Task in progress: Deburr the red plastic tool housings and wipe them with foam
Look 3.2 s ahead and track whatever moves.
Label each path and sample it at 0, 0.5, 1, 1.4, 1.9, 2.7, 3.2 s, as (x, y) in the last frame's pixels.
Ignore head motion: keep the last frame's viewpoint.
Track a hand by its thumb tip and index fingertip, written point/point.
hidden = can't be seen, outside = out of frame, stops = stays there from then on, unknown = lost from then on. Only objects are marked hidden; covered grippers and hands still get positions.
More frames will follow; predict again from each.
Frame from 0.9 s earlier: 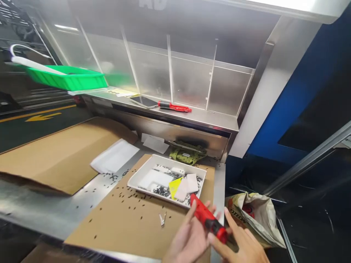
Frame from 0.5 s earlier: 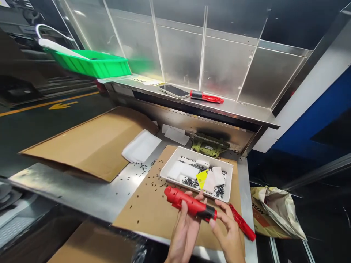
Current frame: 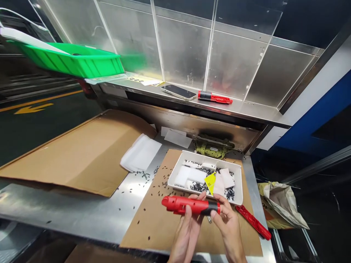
red plastic tool housing with black grip: (191, 207) (184, 194) (187, 183) (195, 185) (194, 182) (193, 185) (199, 193)
small metal clipper: (208, 213) (208, 213) hidden hidden hidden (210, 208) (224, 207)
left hand: (188, 205)/(195, 197) (186, 194)/(190, 188) (182, 181)/(188, 173) (192, 181)/(199, 176) (192, 179)/(199, 173) (188, 181)/(195, 174) (196, 187)/(205, 185)
right hand: (212, 211)/(207, 209) (205, 196)/(201, 193) (206, 193)/(204, 188) (201, 195)/(199, 188) (206, 197)/(211, 185) (210, 210)/(210, 202) (227, 208)/(226, 199)

